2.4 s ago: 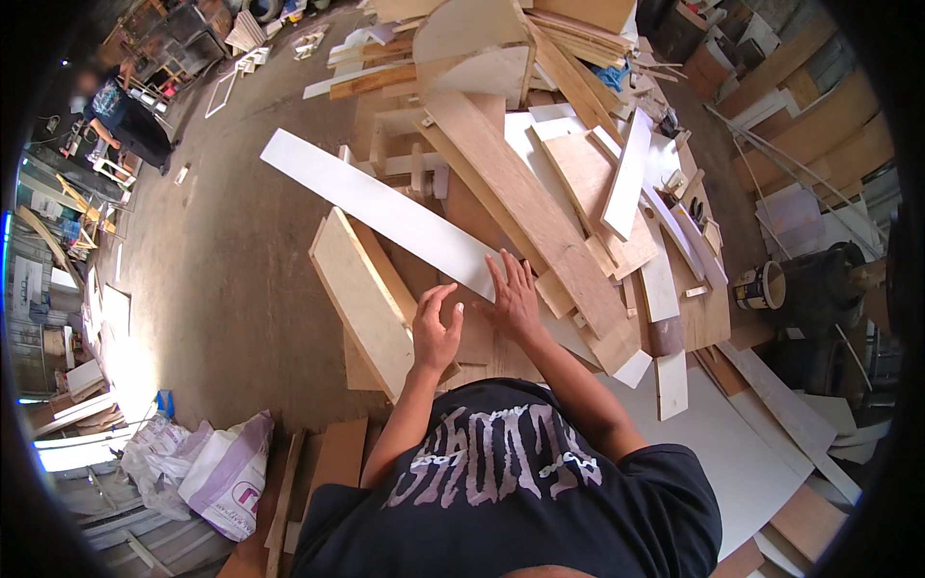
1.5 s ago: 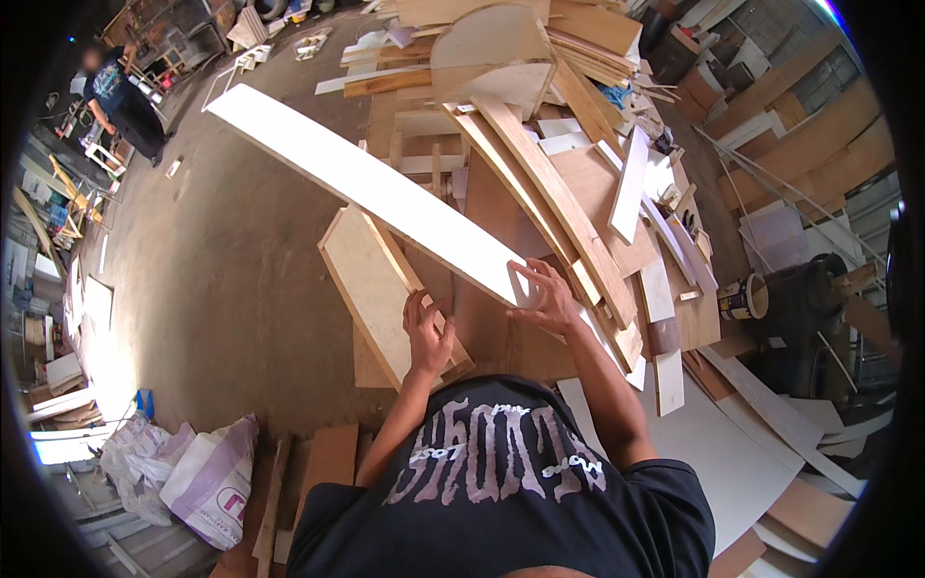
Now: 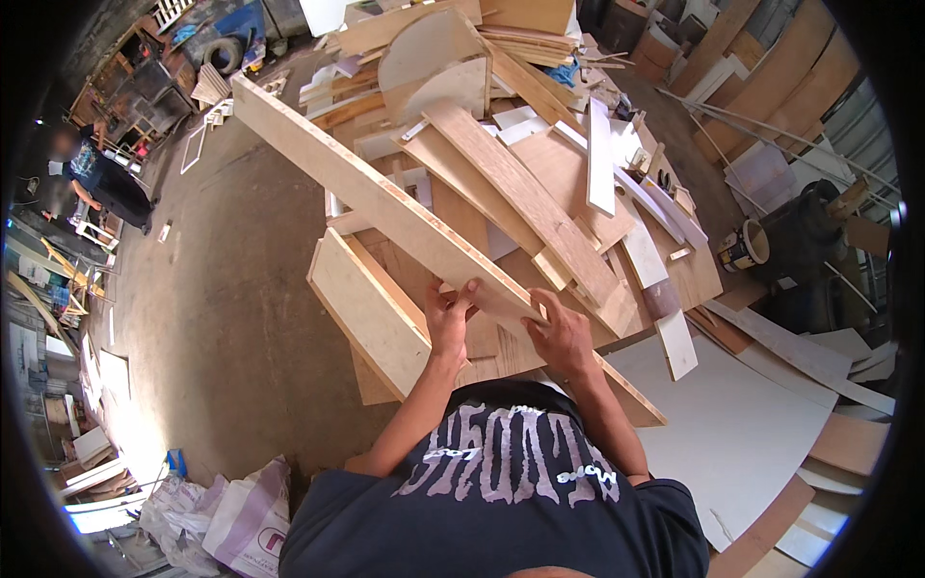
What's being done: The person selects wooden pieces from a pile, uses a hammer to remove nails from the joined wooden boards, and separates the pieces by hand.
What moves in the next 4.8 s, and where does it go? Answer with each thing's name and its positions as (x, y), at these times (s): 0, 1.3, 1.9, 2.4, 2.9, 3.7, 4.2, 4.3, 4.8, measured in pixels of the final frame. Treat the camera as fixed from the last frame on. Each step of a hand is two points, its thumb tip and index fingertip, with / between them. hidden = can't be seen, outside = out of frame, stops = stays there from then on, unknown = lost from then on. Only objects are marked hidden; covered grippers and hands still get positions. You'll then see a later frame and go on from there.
long plywood plank with one white face: (434, 243) (467, 285) (466, 279) (452, 265) (452, 265) (452, 265) (460, 265) (451, 269) (445, 263)
left hand: (472, 282)/(450, 271) (483, 304)/(477, 292) (490, 318)/(490, 302) (476, 316)/(480, 305) (523, 207)/(521, 190) (530, 210)/(523, 180) (508, 292)/(500, 268) (495, 313)/(485, 291) (456, 327)/(450, 305)
right hand: (526, 323)/(532, 292) (521, 325)/(529, 300) (518, 350)/(539, 301) (523, 326)/(537, 300) (555, 232)/(558, 223) (552, 238)/(555, 232) (521, 342)/(532, 292) (514, 344)/(526, 293) (515, 342)/(517, 298)

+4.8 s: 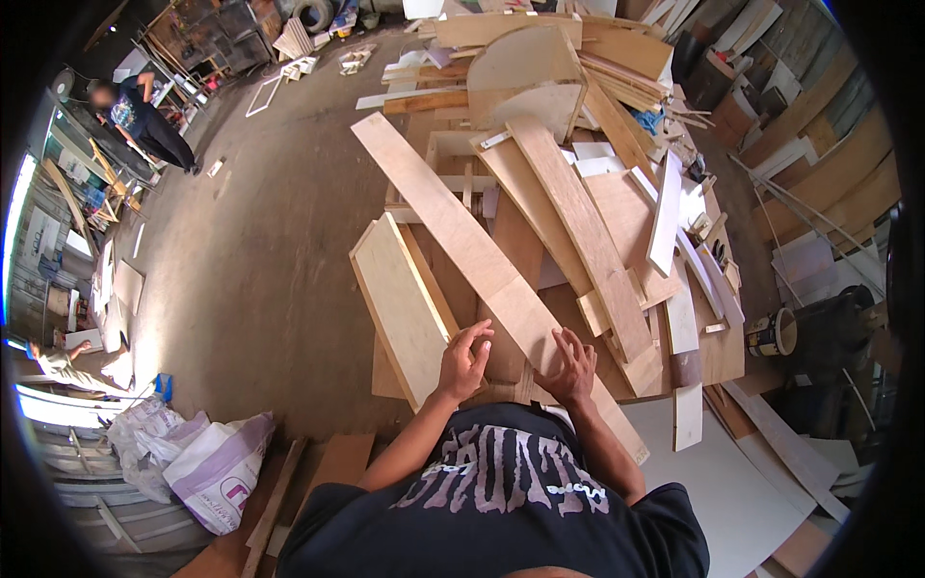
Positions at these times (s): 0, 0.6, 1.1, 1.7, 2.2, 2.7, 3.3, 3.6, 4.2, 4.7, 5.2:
long plywood plank with one white face: (494, 277) (493, 223) (470, 211) (472, 220) (479, 230) (489, 243) stops
left hand: (488, 344)/(489, 321) (480, 323)/(479, 302) (485, 339)/(484, 312) (524, 351)/(509, 327) (543, 362)/(527, 342) (598, 348)/(596, 328) (610, 361)/(600, 339) (609, 363)/(599, 341) (660, 376)/(668, 363) (655, 386)/(653, 363) (653, 377)/(647, 354)
right hand: (539, 373)/(554, 331) (493, 272)/(503, 240) (468, 261)/(484, 230) (517, 329)/(527, 293) (554, 349)/(558, 321) (600, 347)/(605, 326) (621, 372)/(638, 340) (615, 367)/(632, 333) (663, 392)/(691, 368) (650, 405)/(683, 377) (646, 394)/(678, 368)

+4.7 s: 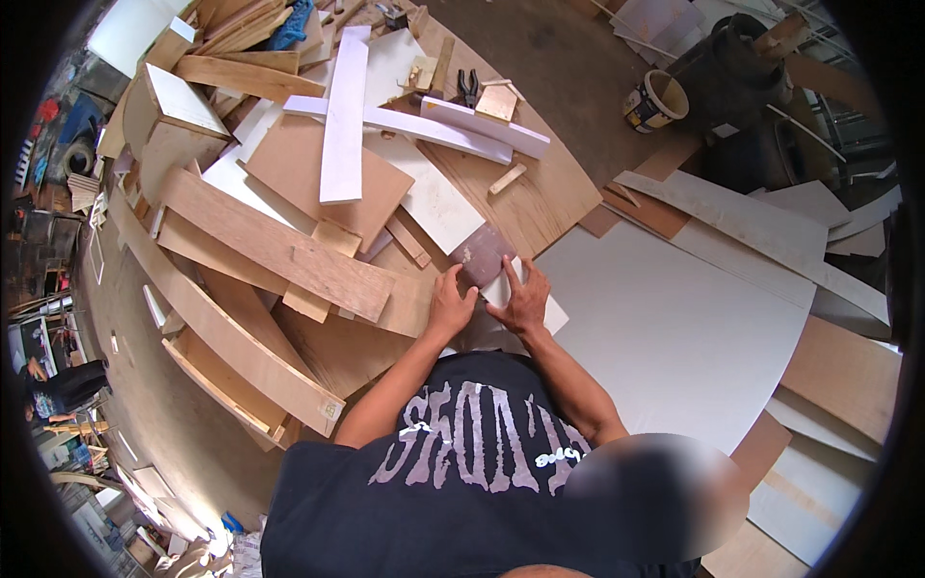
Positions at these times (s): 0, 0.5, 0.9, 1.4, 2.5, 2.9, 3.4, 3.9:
white board with brown sandpaper band: (449, 217) (433, 211) (439, 215) (435, 210) (404, 165) stops
claw hammer with wooden handle: (438, 75) (438, 75) (438, 75) (438, 75) (438, 75) (438, 75) (436, 86) (434, 96)
left hand: (474, 288)/(459, 264) (467, 279)/(447, 256) (466, 287)/(444, 261) (457, 291)/(439, 257) (447, 264)/(431, 248) (446, 209)/(425, 196) (446, 120)/(434, 109) (454, 125)/(445, 108)
right hand: (490, 305)/(506, 256) (474, 299)/(491, 252) (482, 306)/(493, 264) (473, 298)/(488, 258) (454, 266)/(461, 221) (479, 155)/(474, 145) (458, 97)/(440, 87) (444, 97)/(438, 94)

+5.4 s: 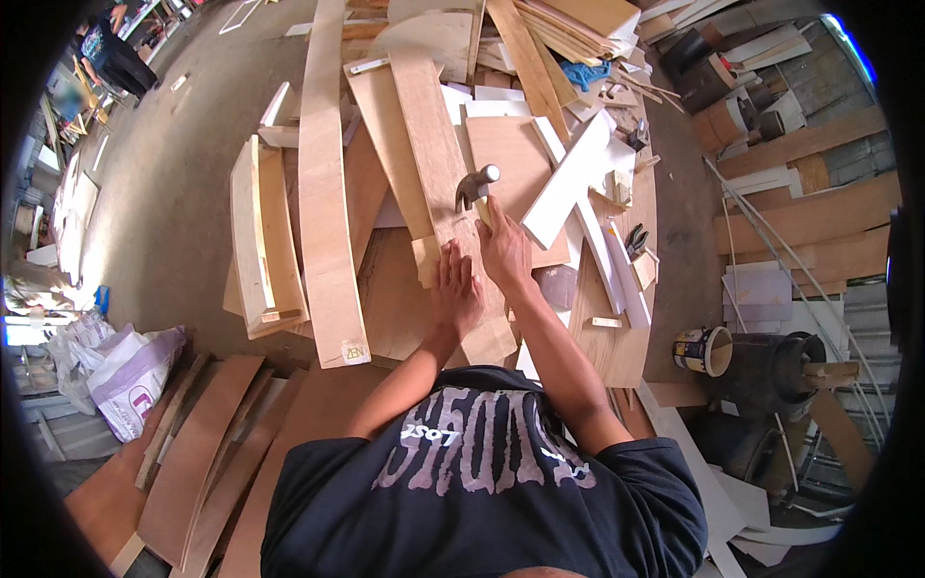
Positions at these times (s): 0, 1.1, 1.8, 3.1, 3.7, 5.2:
claw hammer with wooden handle: (481, 202) (477, 193) (476, 185) (476, 205) (475, 228) (473, 239)
left hand: (473, 276)/(465, 255) (492, 283)/(468, 257) (486, 289)/(468, 259) (490, 282)/(468, 256) (485, 281)/(464, 257) (467, 266)/(441, 243)
right hand: (481, 223)/(493, 198) (453, 203)/(472, 217) (453, 196)/(471, 210) (465, 226)/(478, 230) (471, 289)/(469, 270) (466, 275)/(481, 271)

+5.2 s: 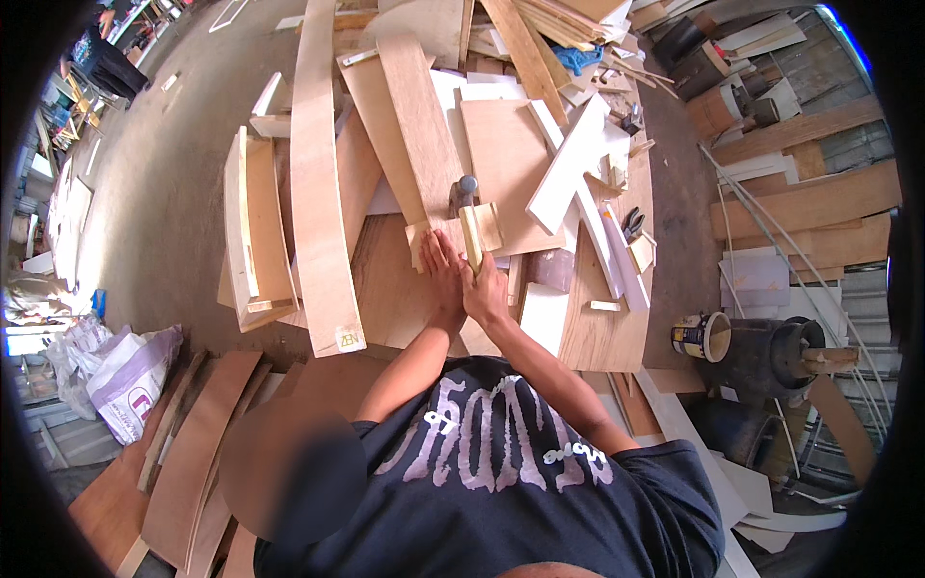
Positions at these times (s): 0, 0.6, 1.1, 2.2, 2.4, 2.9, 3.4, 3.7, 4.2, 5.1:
claw hammer with wooden handle: (468, 221) (469, 222) (468, 220) (455, 176) (454, 176) (465, 193) (474, 220) (477, 227) (471, 222) (477, 202)
left hand: (462, 251)/(435, 228) (466, 252)/(435, 229) (467, 250)/(434, 228) (480, 260)/(445, 232) (479, 261)/(446, 233) unknown
right hand: (462, 259)/(477, 254) (461, 242)/(472, 252) (461, 241)/(474, 251) (462, 157)/(480, 183) (462, 156)/(482, 182) (481, 214)/(489, 218) (474, 242)/(490, 248) (474, 246)/(490, 252) (473, 247)/(486, 250) (473, 222)/(487, 242)

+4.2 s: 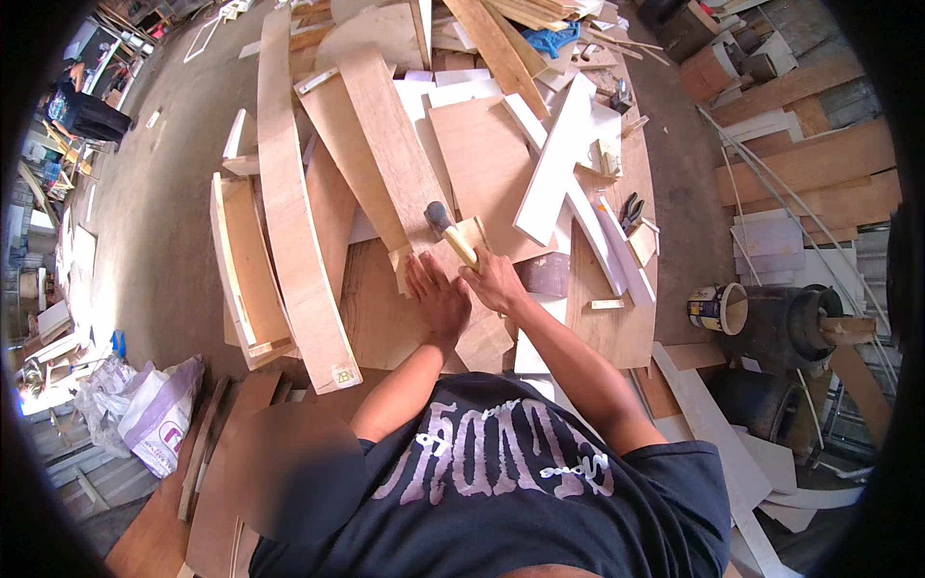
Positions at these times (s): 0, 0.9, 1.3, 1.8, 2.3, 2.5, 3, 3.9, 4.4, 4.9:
claw hammer with wooden handle: (455, 238) (458, 219) (492, 199) (460, 228) (498, 256) (495, 250) (481, 274) (469, 245) (470, 196) (470, 206)
right hand: (460, 265)/(475, 265) (455, 240)/(474, 258) (489, 224)/(495, 243) (456, 250)/(473, 254) (497, 275)/(506, 270) (491, 272)/(499, 264) (489, 283)/(497, 259) (479, 254)/(490, 234) (468, 194)/(487, 217) (470, 195)/(490, 214)

